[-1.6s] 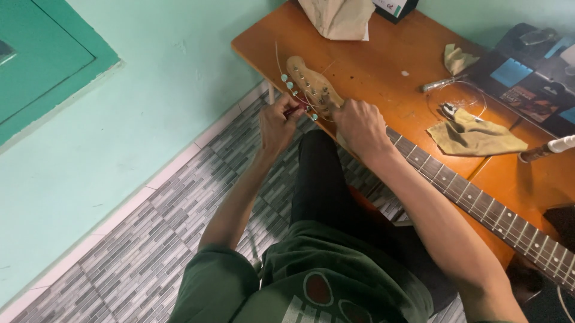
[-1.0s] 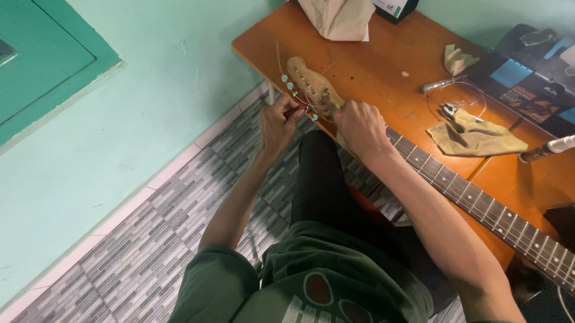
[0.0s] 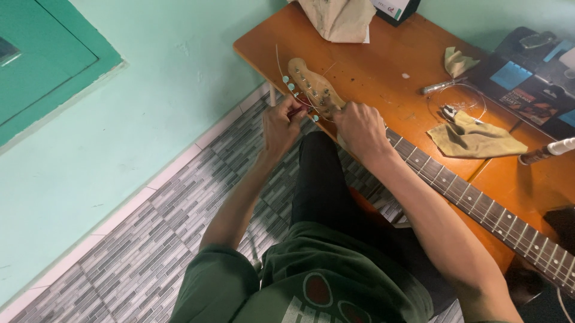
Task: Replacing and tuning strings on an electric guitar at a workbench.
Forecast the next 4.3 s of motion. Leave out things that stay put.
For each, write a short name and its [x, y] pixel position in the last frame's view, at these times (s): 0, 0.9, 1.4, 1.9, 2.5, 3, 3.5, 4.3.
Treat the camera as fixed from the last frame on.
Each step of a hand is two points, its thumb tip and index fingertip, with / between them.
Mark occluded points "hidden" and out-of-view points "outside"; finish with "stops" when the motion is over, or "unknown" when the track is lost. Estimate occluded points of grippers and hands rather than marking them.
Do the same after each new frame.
left hand: [305, 110]/[302, 112] [307, 109]/[302, 112] [307, 108]/[303, 113] [294, 104]/[290, 108] [289, 99]/[286, 98] [303, 100]/[298, 102] [292, 94]/[284, 96] [284, 102]/[281, 107]
right hand: [347, 126]/[350, 136] [354, 120]/[355, 128] [352, 122]/[352, 132] [356, 119]/[357, 130] [351, 119]/[353, 133] [352, 121]/[354, 133] [357, 124]/[357, 127] [347, 115]/[334, 95]

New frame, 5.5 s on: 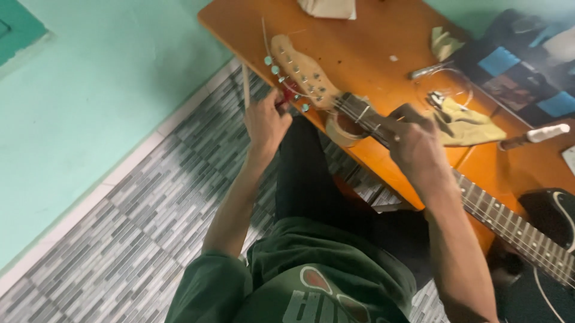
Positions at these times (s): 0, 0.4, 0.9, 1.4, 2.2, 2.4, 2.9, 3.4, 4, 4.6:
red string winder: [287, 93] [286, 94] [280, 86] [285, 92] [283, 91] [283, 86] [280, 87] [252, 97] [265, 104] [267, 106]
black electric guitar: [512, 226] [512, 226] [512, 226] [512, 226] [512, 226] [512, 226] [512, 226] [465, 208] [466, 209] [494, 199]
roll of tan tape with red core: [345, 129] [345, 129] [345, 129] [345, 129] [345, 129] [345, 129] [345, 129] [340, 122] [338, 121] [357, 100]
left hand: [281, 109]/[284, 107] [285, 113]/[287, 111] [266, 86]/[269, 84] [283, 104]/[283, 104] [282, 106]/[281, 107] [283, 90]/[283, 94] [272, 86]/[270, 87] [236, 93]/[242, 106] [251, 104]/[253, 107] [250, 102]/[258, 111]
right hand: [387, 134]/[372, 122] [373, 137]/[370, 130] [378, 147]/[378, 124] [379, 146]/[373, 114] [378, 140]/[373, 117] [377, 141]/[374, 118] [343, 143]/[374, 100] [342, 145]/[355, 106] [355, 133]/[357, 135] [373, 111]/[373, 113]

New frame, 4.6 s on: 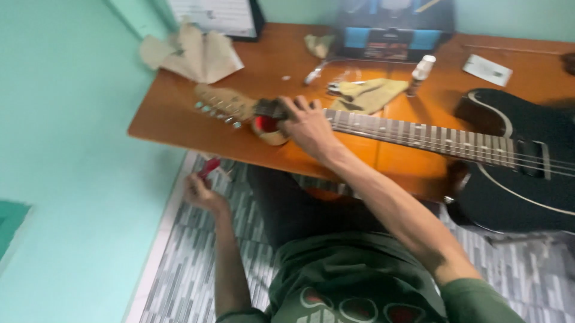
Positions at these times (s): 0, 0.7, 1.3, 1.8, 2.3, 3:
red string winder: [208, 170] [272, 161] [346, 163] [324, 54] [312, 75] [300, 94]
left hand: [191, 175]/[202, 178] [260, 164]/[267, 167] [292, 161]/[297, 158] [276, 161]/[267, 149] stops
right hand: [283, 129]/[285, 131] [314, 178]/[318, 149] [345, 170]/[332, 146] [355, 47]/[351, 41] [320, 103]/[321, 94] [324, 90]/[325, 83]

